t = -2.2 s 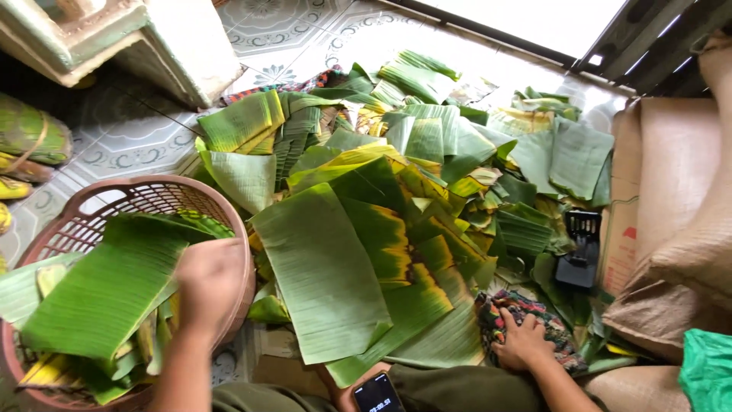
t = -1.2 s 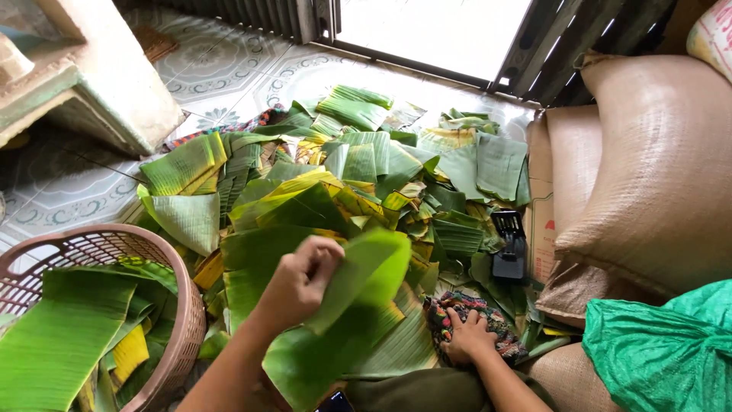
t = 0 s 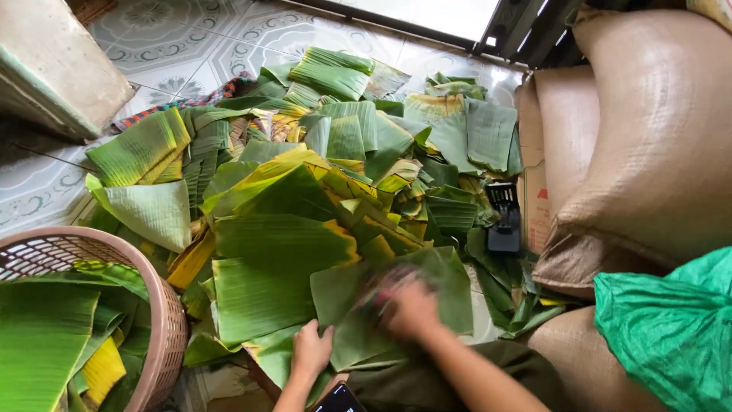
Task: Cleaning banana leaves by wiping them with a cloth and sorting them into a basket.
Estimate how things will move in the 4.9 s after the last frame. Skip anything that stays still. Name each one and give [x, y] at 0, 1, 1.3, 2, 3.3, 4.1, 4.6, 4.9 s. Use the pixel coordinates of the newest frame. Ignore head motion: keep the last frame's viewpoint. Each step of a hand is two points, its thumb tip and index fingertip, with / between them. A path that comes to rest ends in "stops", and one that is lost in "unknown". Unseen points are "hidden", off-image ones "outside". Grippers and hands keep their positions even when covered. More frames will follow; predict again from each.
multicolored knitted cloth: [392, 290] [463, 301] [386, 278] [456, 293] [487, 305] stops
green banana leaf piece: [383, 307] [343, 305] [340, 317] [321, 288] hidden [69, 348] stops
banana leaf piece with split and scorched edge: [277, 271] [277, 271] [277, 271] [277, 271] [277, 271] [290, 274] [374, 251] [373, 285]
left hand: [328, 331]/[322, 342] [339, 323]/[325, 305] [317, 329]/[301, 338] [291, 314]/[306, 299] unknown
right hand: [391, 321]/[384, 301] [447, 309]/[452, 282] [387, 319]/[373, 293] [450, 292]/[450, 272] [459, 321]/[470, 286] [455, 315]/[470, 285] [454, 316]/[469, 286] [436, 303]/[443, 284]

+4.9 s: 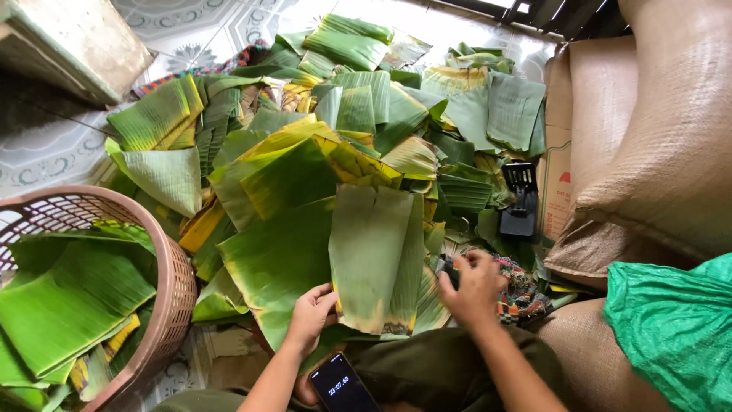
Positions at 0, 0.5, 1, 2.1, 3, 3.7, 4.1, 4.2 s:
multicolored knitted cloth: [503, 288] [503, 288] [503, 288] [503, 288] [503, 288] [503, 288] [452, 194] [383, 202]
banana leaf piece with split and scorched edge: [375, 259] [373, 245] [368, 247] [316, 238] [368, 222] [349, 237] [343, 237] [338, 240]
left hand: [338, 292]/[336, 284] [341, 297]/[347, 290] [343, 296]/[343, 314] [259, 266]/[253, 268] [279, 225]/[290, 219] [292, 285]/[291, 300] [290, 276]/[286, 290] [287, 283]/[285, 293]
right hand: [439, 281]/[448, 262] [338, 315]/[344, 307] [353, 312]/[350, 308] [524, 296]/[520, 282] [475, 269]/[468, 272] [489, 216]/[503, 212] [431, 219]/[435, 208] [371, 241]/[358, 228]

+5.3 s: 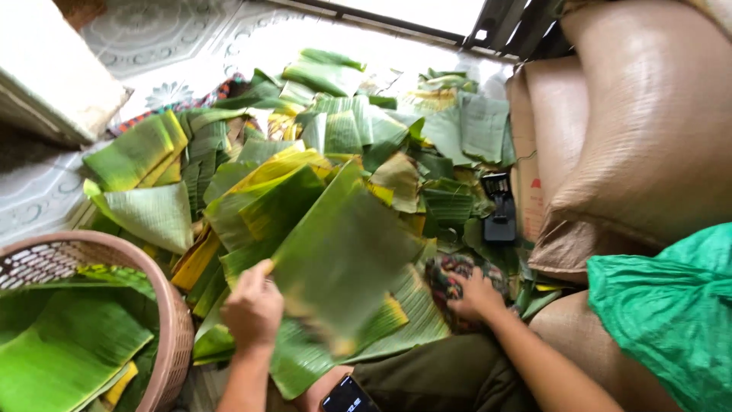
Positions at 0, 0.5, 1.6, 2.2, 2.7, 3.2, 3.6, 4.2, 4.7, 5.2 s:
multicolored knitted cloth: [467, 288] [470, 287] [465, 254] [320, 244] [369, 252] [492, 291] [489, 291] [489, 291] [489, 291] [483, 283]
banana leaf piece with split and scorched edge: [341, 257] [349, 306] [327, 261] [330, 263] [329, 260] [281, 253] [24, 395] [74, 351] stops
banana leaf piece with yellow-brown edge: [303, 357] [303, 357] [303, 357] [303, 357] [303, 357] [303, 357] [303, 357] [335, 294] [428, 201] [366, 276]
left hand: [262, 275]/[273, 268] [318, 347]/[324, 339] [338, 349]/[339, 325] [329, 343]/[325, 338] [320, 339]/[322, 343] [183, 342]/[185, 336] outside [358, 243]/[349, 221] [353, 227]/[364, 216] [321, 321]/[312, 320]
right hand: [445, 301]/[449, 275] [452, 284]/[460, 271] [448, 259]/[464, 245] [308, 271]/[304, 265] [342, 280]/[338, 264] [468, 301]/[479, 276] [459, 309]/[475, 279] [459, 311]/[474, 277] [462, 311]/[473, 275] [469, 277]/[481, 258]

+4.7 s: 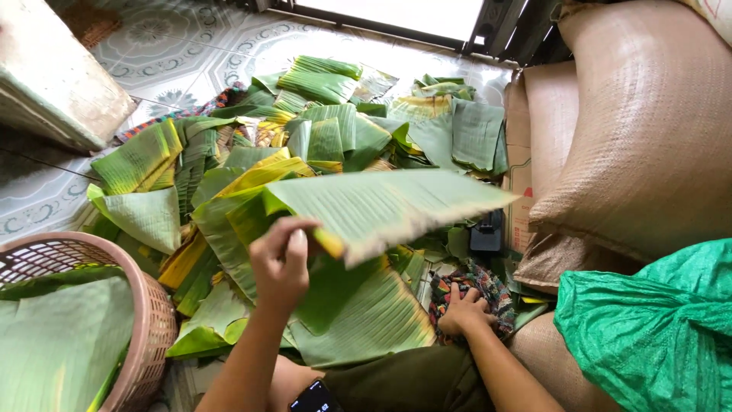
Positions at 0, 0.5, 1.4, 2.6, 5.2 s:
multicolored knitted cloth: [469, 301] [464, 292] [365, 271] [435, 292] [470, 294]
banana leaf piece with yellow-brown edge: [383, 208] [338, 282] [343, 280] [314, 292] [21, 372]
left hand: [302, 233]/[315, 223] [299, 324]/[292, 323] [299, 325]/[299, 332] [296, 349]/[307, 333] [103, 399]/[92, 390]
right hand: [442, 320]/[457, 284] [449, 286]/[465, 267] [336, 294]/[330, 285] [426, 289]/[442, 264] [453, 308]/[465, 276]

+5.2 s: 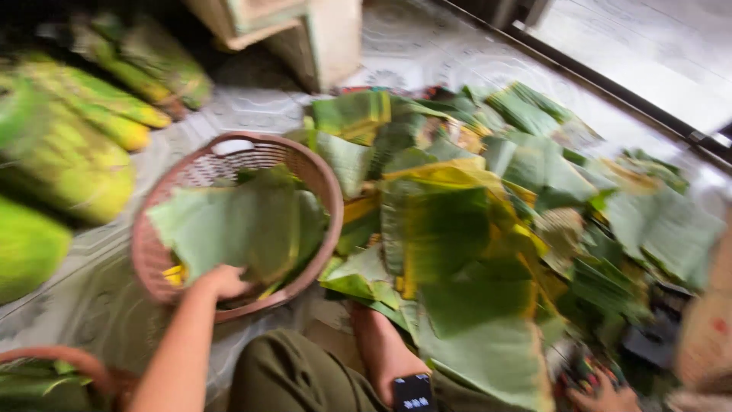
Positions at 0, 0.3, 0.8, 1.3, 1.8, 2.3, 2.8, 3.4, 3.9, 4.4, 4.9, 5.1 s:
multicolored knitted cloth: [589, 375] [589, 375] [589, 375] [589, 375] [589, 375] [589, 375] [589, 375] [618, 357] [494, 226] [462, 287] [530, 317] [561, 343]
banana leaf piece with yellow-brown edge: [229, 231] [251, 216] stops
wide banana leaf piece with yellow edge: [486, 343] [486, 343] [486, 343] [507, 314] [444, 208] [436, 248] [524, 261] [489, 278] [495, 280] [494, 285] [471, 284] [456, 279]
left hand: [256, 282]/[247, 270] [361, 255]/[366, 250] [468, 310]/[477, 288] [465, 259]/[466, 255] [447, 281]/[459, 270] [367, 259]/[345, 238] [489, 276]/[503, 264] [424, 317]/[418, 331] [424, 326]/[420, 337] [426, 321]/[422, 332] [404, 314]/[394, 325] [379, 279]/[379, 263]
right hand: [565, 392]/[591, 368] [560, 388]/[589, 370] [560, 383]/[591, 369] [560, 380]/[593, 369] [568, 384]/[597, 370] [562, 378]/[593, 367] [559, 380]/[592, 368] [616, 349]/[637, 356] [454, 261]/[459, 248] [471, 302]/[468, 293] [507, 341]/[513, 327] [533, 348]/[547, 327]

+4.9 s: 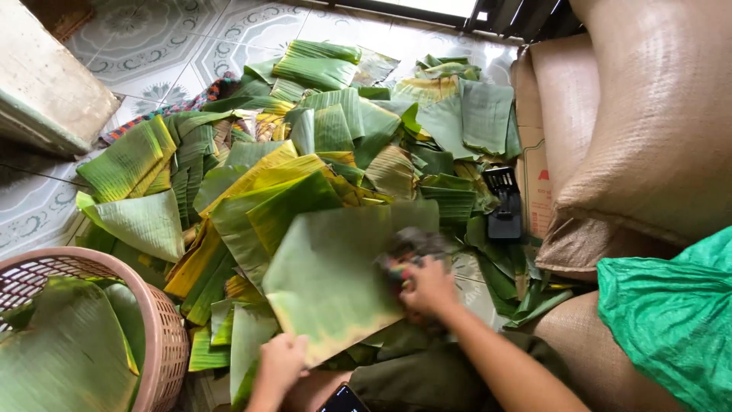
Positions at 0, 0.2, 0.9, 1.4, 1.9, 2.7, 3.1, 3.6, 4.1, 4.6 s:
multicolored knitted cloth: [414, 263] [449, 269] [330, 313] [380, 235] [466, 287] [391, 238] [378, 269] [493, 258] [497, 285] [497, 285]
wide banana leaf piece with yellow edge: [345, 272] [321, 280] [361, 280] [349, 289] [355, 271] [376, 294] [378, 285] [209, 314] [44, 393] [44, 393]
small pale banana leaf piece: [368, 306] [368, 306] [368, 306] [368, 306] [368, 306] [368, 306] [368, 306] [368, 306] [368, 306] [369, 281]
left hand: [303, 339]/[299, 358] [252, 330]/[246, 312] [315, 326]/[304, 336] [325, 322]/[303, 344] [283, 318]/[285, 305] [327, 344]/[335, 337] [329, 344]/[336, 340] outside [207, 342]/[211, 330] [327, 317]/[332, 333]
right hand: [406, 297]/[407, 279] [429, 288]/[432, 261] [347, 314]/[340, 307] [353, 266]/[350, 252] [448, 291]/[451, 266] [365, 271]/[362, 261] [373, 308]/[370, 298] [489, 269]/[500, 255] [470, 296]/[491, 275] [476, 292]/[491, 269]

